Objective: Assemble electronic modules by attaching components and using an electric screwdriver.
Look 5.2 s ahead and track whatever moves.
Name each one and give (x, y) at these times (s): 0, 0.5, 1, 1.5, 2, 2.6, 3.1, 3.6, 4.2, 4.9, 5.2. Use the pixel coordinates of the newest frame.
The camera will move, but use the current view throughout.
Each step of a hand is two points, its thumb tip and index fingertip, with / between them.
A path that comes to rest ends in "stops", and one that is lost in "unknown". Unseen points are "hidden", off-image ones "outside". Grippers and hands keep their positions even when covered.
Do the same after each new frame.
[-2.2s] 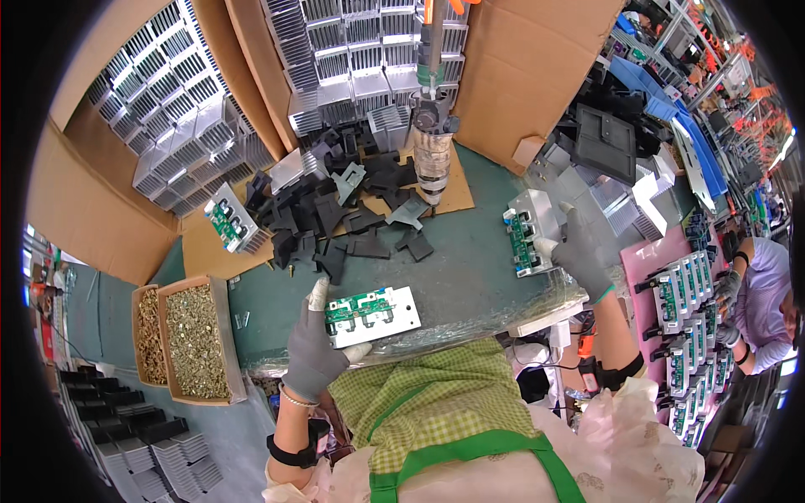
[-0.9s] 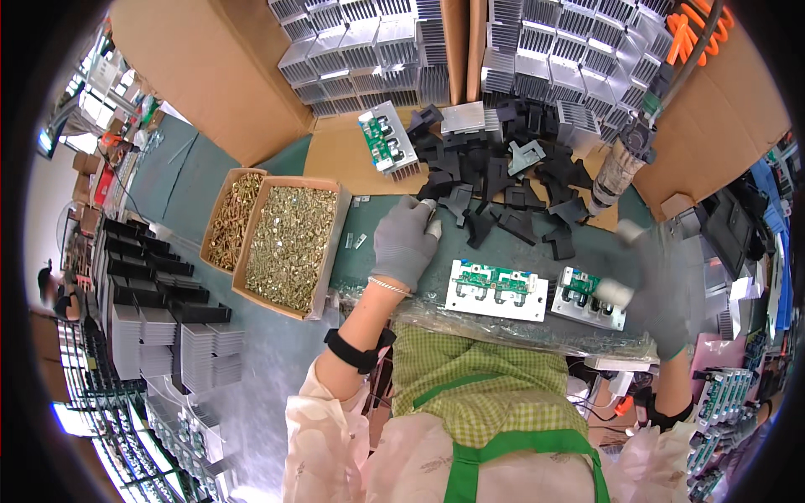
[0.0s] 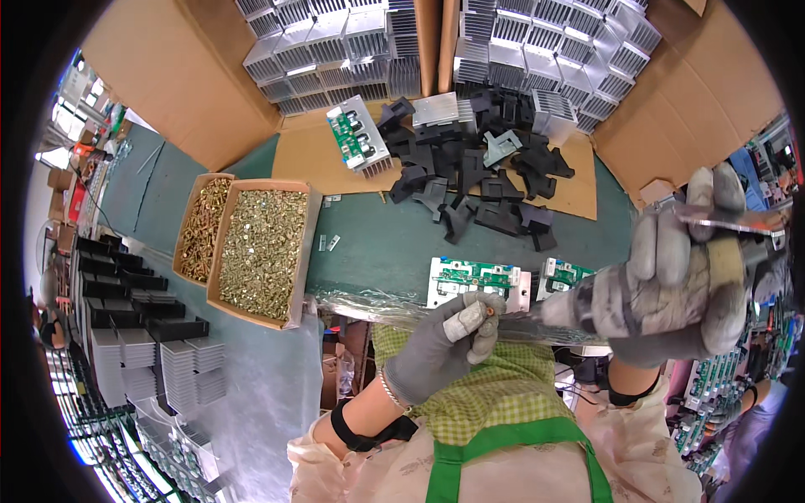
tape-wrapped power screwdriver: (654, 297) (630, 321) (639, 276) (622, 287) (613, 297) (516, 291) (429, 316) (435, 307) (468, 281) (593, 307) (615, 303)
black plastic bracket: hidden (403, 186) (408, 178) (375, 278) (425, 324) (432, 316) stops
brass screw: (489, 311) (493, 323) (505, 301) (506, 320) (495, 322) (430, 310) (405, 315) (419, 310) hidden hidden hidden
left hand: (475, 308)/(500, 302) (480, 311)/(503, 313) (406, 193)/(390, 164) (384, 295)/(363, 242) (438, 347)/(421, 309) (446, 331)/(426, 310) (453, 330)/(430, 309) (457, 331)/(431, 311) (460, 331)/(431, 312) (397, 190)/(387, 183) (392, 198)/(378, 190)
right hand: (727, 304)/(698, 167) (707, 363)/(699, 200) (694, 278)/(681, 167) (655, 301)/(642, 193) (656, 310)/(631, 191) (552, 320)/(547, 158) (436, 348)/(448, 170) (433, 343)/(440, 194) (464, 299)/(457, 200) (644, 309)/(615, 183) (664, 293)/(637, 180)

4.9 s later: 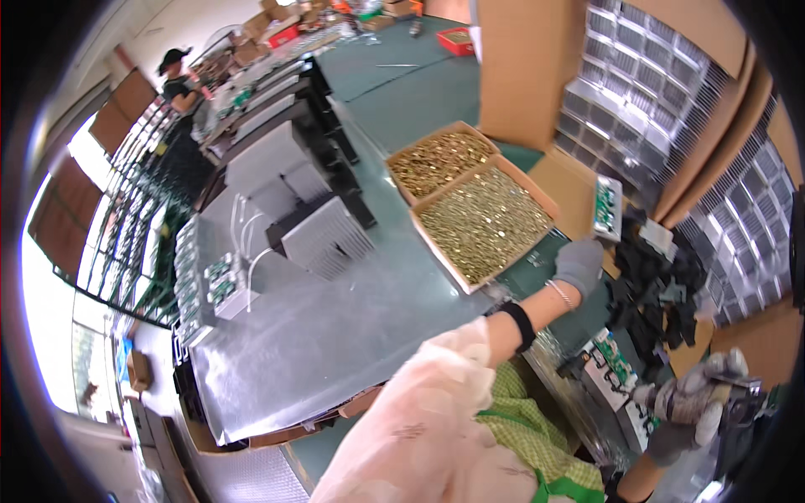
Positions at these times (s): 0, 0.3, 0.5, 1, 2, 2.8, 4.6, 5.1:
tape-wrapped power screwdriver: (689, 402) (691, 413) (708, 422) (703, 435) (704, 439) (696, 440) (689, 426) (690, 411)
black plastic bracket: hidden hidden hidden (643, 318) (622, 315) (611, 318) (603, 410) (605, 409)
brass screw: hidden hidden hidden (609, 392) (658, 405) (637, 415) hidden hidden
left hand: (593, 265)/(590, 254) (596, 268)/(591, 255) (602, 354)/(606, 357) (608, 375)/(613, 390) (617, 315)/(621, 297) (598, 309)/(610, 301) (597, 423)/(582, 416) (602, 420)/(590, 412)
right hand: (708, 417)/(731, 347) (718, 418)/(736, 357) (726, 451)/(757, 378) (693, 480)/(751, 396) (718, 459)/(746, 404) (711, 453)/(736, 404) (676, 441)/(707, 389) (671, 423)/(701, 378)

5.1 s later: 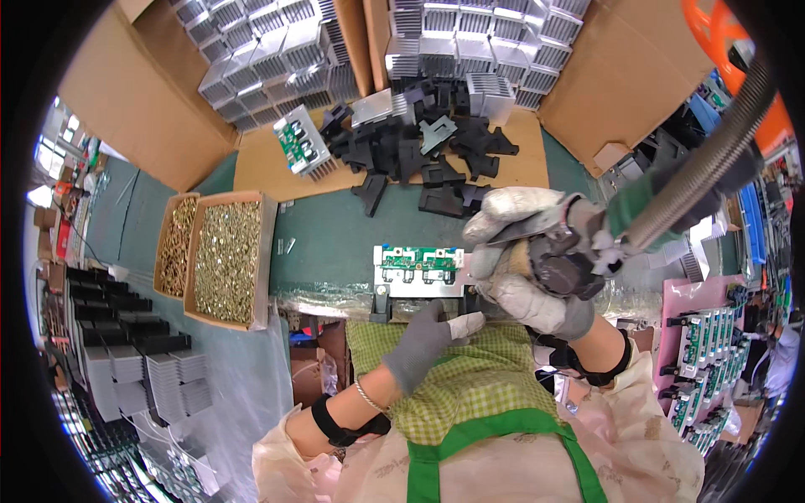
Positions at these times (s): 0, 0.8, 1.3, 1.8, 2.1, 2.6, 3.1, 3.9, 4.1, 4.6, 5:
heatsink module with green circuit board: (419, 272) (419, 272) (434, 271) (591, 331) (716, 439) (668, 459) (671, 458) stops
tape-wrapped power screwdriver: (535, 258) (523, 263) (577, 111) (570, 126) stops
black plastic bracket: (380, 304) (380, 304) (380, 304) (607, 391) (677, 407) (639, 446) hidden hidden hidden hidden (665, 440)
black plastic bracket: (469, 302) (446, 309) (459, 301) hidden hidden hidden hidden hidden hidden hidden hidden
left hand: (479, 313)/(471, 307) (476, 319)/(466, 310) (468, 318)/(469, 310) (512, 378)/(521, 318) (571, 393)/(609, 356) (609, 377)/(634, 359) (616, 376)/(640, 357) (652, 352)/(687, 343) (668, 348)/(697, 344) (678, 341)/(697, 335) (674, 344)/(697, 335)
right hand: (511, 301)/(506, 210) (472, 288)/(477, 249) (542, 124)/(550, 102) (542, 369)/(598, 258) (681, 439)/(711, 430) (646, 466)/(670, 457) (669, 440)/(698, 436) (725, 352)/(735, 348) (720, 320)/(722, 317) (733, 346)/(744, 338) (700, 407)/(714, 389)

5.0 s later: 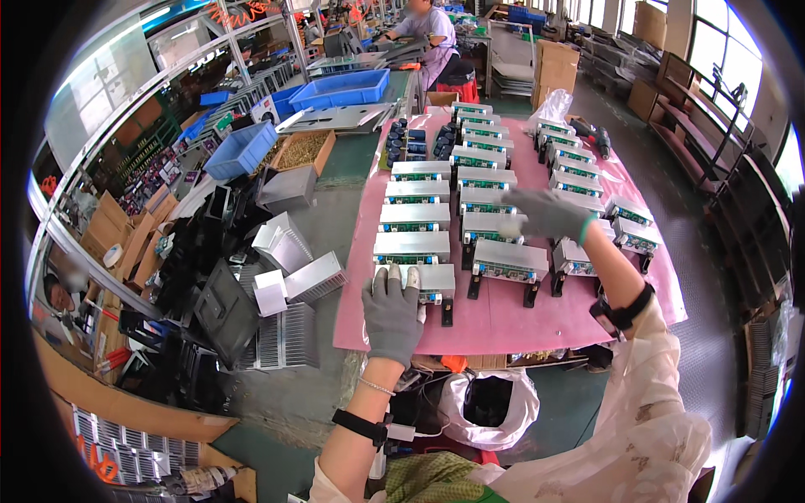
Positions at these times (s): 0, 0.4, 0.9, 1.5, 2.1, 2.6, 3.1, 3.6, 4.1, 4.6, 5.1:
black plastic bracket: (557, 284) (557, 284) (557, 284) (557, 284) (557, 284) (557, 284) (557, 284) (557, 284) (557, 284) (557, 284) (536, 286)
black plastic bracket: hidden hidden (602, 284) (602, 284) (602, 284) (602, 284) (602, 284) (602, 284) (602, 284) (598, 286) (581, 286)
heatsink module with black feet: (583, 234) (583, 234) (583, 234) (583, 234) (583, 234) (583, 234) (583, 234) (583, 234) (563, 230) (553, 227) (553, 227)
heatsink module with black feet: (579, 204) (579, 204) (579, 204) (579, 204) (579, 204) (579, 204) (579, 204) (579, 204) (561, 203) (546, 201) (546, 201)
heatsink module with black feet: (576, 184) (576, 184) (575, 184) (575, 184) (545, 182) stops
heatsink module with black feet: (575, 167) (575, 167) (572, 167) (569, 167) (538, 163) stops
heatsink module with black feet: (572, 153) (572, 153) (572, 153) (572, 153) (572, 153) (572, 153) (538, 146) stops
heatsink module with black feet: (562, 140) (562, 140) (562, 140) (562, 140) (562, 140) (562, 140) (532, 133) (525, 133) stops
heatsink module with black feet: (556, 128) (556, 128) (556, 128) (556, 128) (556, 128) (556, 128) (531, 119) (519, 120) stops
left hand: (420, 306)/(412, 269) (419, 310)/(412, 272) (425, 315)/(412, 273) (563, 320)/(586, 299) (558, 316)/(569, 293) (531, 326)/(535, 300) (530, 331)/(536, 305) (530, 327)/(535, 302) (527, 316)/(535, 282) (503, 311)/(513, 277) (461, 338)/(467, 307)
right hand: (519, 228)/(499, 201) (453, 160)/(449, 154) (545, 155)/(545, 133) (575, 169)/(586, 164) (546, 166)/(561, 157) (564, 128)/(586, 131) (545, 139)/(548, 129) (534, 116)/(544, 104) (569, 216)/(584, 191) (599, 246)/(615, 220) (633, 265)/(654, 212)

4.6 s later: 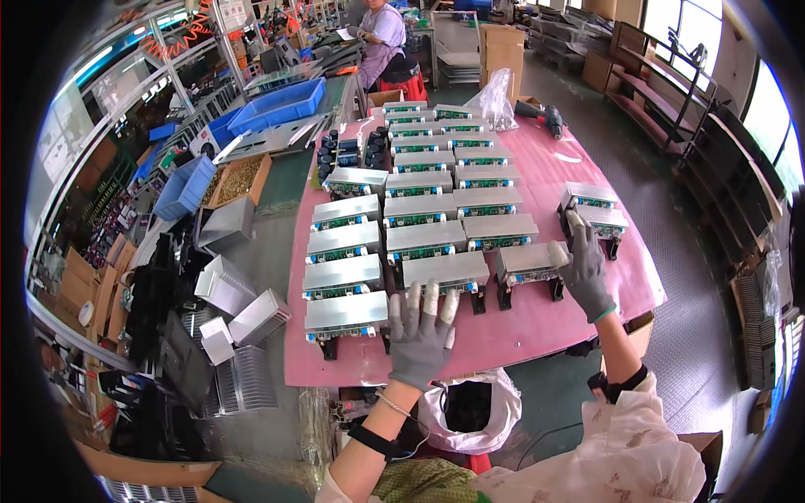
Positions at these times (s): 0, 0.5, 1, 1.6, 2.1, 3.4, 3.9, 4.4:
black plastic bracket: (504, 296) (483, 299) (483, 299) hidden hidden hidden hidden hidden
black plastic bracket: (556, 288) (538, 288) (538, 288) (538, 288) hidden hidden hidden hidden
heatsink module with black feet: (602, 220) (596, 220) (549, 172) (521, 161) (521, 161) hidden hidden hidden
heatsink module with black feet: (590, 196) (587, 198) (541, 155) (513, 144) (513, 144) hidden hidden hidden
left hand: (452, 328)/(455, 292) (406, 365)/(403, 336) (347, 422)/(325, 393) (378, 349)/(352, 319) (368, 333)/(352, 313) (457, 363)/(439, 327) outside outside
right hand: (552, 244)/(568, 212) (597, 254)/(616, 193) (558, 189)/(554, 146) (407, 164)/(384, 147) (342, 179)/(326, 164) (478, 194)/(483, 164) outside outside

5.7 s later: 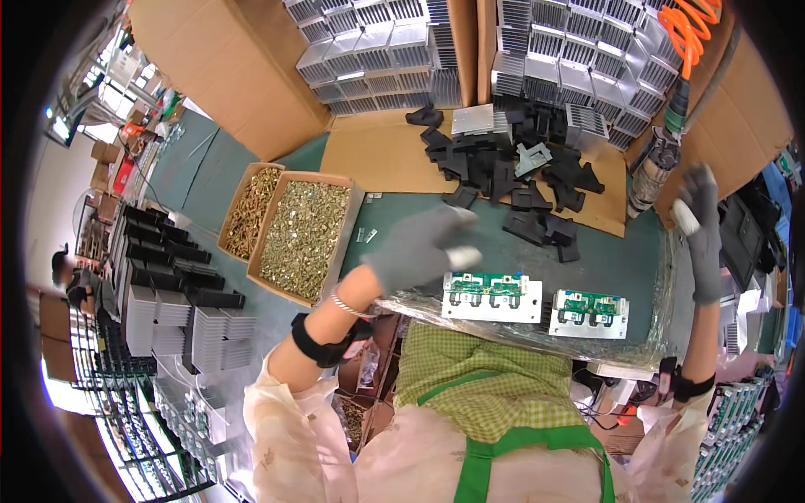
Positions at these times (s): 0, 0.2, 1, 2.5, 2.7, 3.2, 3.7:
tape-wrapped power screwdriver: (654, 172) (650, 173) (690, 216) (697, 287) (694, 311) (655, 322) (660, 324)
handful of brass screws: hidden hidden (258, 198) (423, 209) (416, 202) (421, 224) (421, 224)
left hand: (475, 268)/(477, 225) (385, 238)/(375, 209) (276, 203)/(264, 186) (427, 232)/(426, 221) (425, 218)/(423, 206) (520, 320)/(533, 305) (534, 345)/(552, 298)
right hand: (674, 193)/(691, 160) (655, 191)/(646, 161) (684, 210)/(686, 176) (705, 278)/(706, 232) (716, 310)/(717, 251) (716, 360)/(715, 231) (699, 361)/(695, 242)

